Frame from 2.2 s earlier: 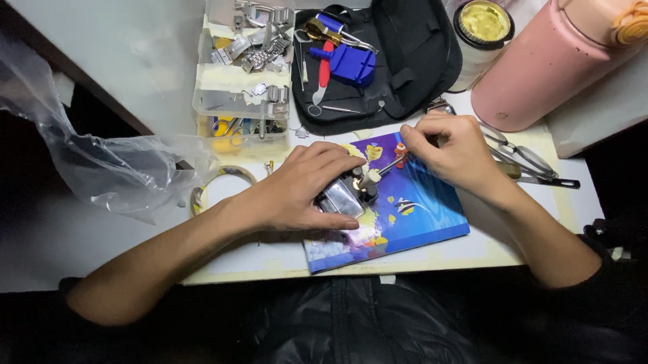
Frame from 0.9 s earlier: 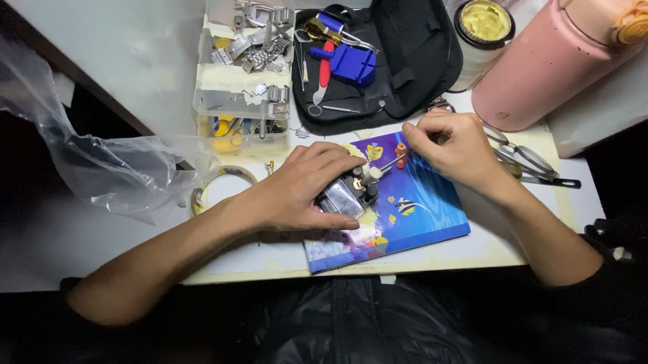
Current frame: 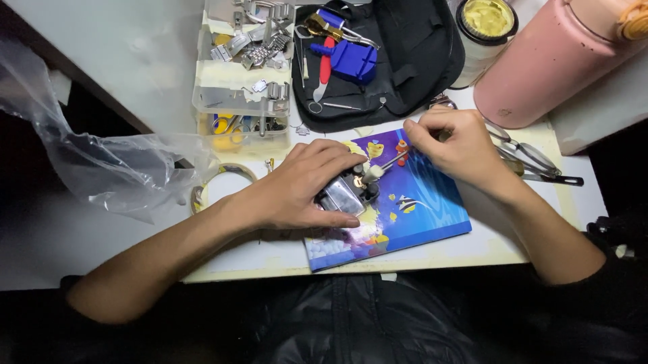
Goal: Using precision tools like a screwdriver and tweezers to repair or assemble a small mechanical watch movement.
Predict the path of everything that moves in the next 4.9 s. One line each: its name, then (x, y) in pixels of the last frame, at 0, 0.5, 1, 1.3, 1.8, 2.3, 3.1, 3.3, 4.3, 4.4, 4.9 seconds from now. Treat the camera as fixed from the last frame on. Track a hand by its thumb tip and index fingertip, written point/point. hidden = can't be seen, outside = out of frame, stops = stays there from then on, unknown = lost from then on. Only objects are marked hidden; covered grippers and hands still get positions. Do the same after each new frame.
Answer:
black watch movement holder with movement: (347, 190) (347, 190) (347, 190) (347, 190) (342, 178) (342, 175) (349, 180) (350, 182) (347, 167) (347, 169) (347, 172)
thin metal tool with white swab tip: (407, 151) (409, 149) (408, 150) (408, 148) (413, 125) (405, 130) (405, 141) stops
left hand: (357, 227)/(363, 160) (355, 226)/(362, 160) (357, 230)/(365, 148) (357, 225)/(361, 158) (343, 205)/(353, 136) (346, 193)/(364, 142) (350, 202)/(363, 147) (350, 199)/(367, 152) (346, 192)/(345, 123) (347, 194)/(351, 129) (343, 193)/(351, 131)
right hand: (404, 121)/(427, 150) (404, 121)/(429, 149) (405, 120)/(428, 149) (405, 120)/(428, 148) (423, 113)/(433, 127) (410, 137)/(415, 125) (379, 188)/(377, 182) (383, 186)/(380, 182) (374, 181)/(379, 162) (374, 184)/(380, 166) (377, 188)/(381, 181)

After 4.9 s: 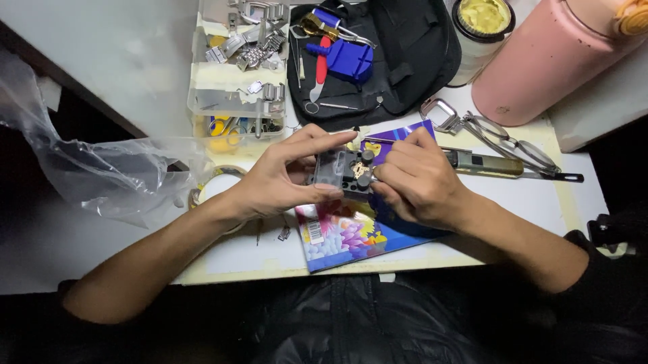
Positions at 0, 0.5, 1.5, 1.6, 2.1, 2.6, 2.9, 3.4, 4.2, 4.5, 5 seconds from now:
black watch movement holder with movement: (344, 173) (355, 192) (342, 167) (342, 166) (343, 164) (345, 184) (346, 192) (347, 194) (347, 194) (347, 194) (350, 185)
small silver precision screwdriver: hidden hidden hidden hidden hidden hidden hidden (278, 193) (301, 194) (363, 174) (397, 178)
left hand: (339, 194)/(347, 131) (343, 207)/(359, 156) (340, 186)/(341, 120) (341, 185)/(342, 118) (341, 187)/(345, 116) (348, 212)/(356, 136) (341, 226)/(369, 156) (256, 220)/(272, 211) (330, 191)/(336, 185) (363, 188)/(373, 148) (358, 213)/(356, 161)
right hand: (374, 189)/(379, 181) (383, 198)/(393, 208) (369, 179)/(377, 174) (370, 178)/(379, 177) (374, 174)/(385, 191) (381, 164)/(399, 191) (437, 104)/(446, 127) (419, 121)/(428, 139) (391, 172)/(386, 150) (391, 177)/(384, 177) (395, 183)/(378, 179)

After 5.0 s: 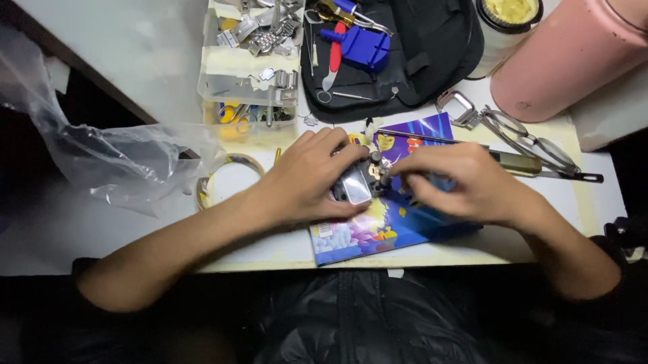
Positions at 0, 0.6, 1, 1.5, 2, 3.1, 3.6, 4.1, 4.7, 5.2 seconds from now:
left hand: (367, 209)/(367, 155) (359, 202)/(369, 154) (361, 199)/(375, 147) (360, 201)/(374, 146) (364, 201)/(375, 145) stops
right hand: (408, 179)/(390, 175) (395, 164)/(382, 163) (390, 170)/(384, 166) (384, 173)/(388, 167) (389, 169)/(387, 168) (385, 172)/(383, 167) stops

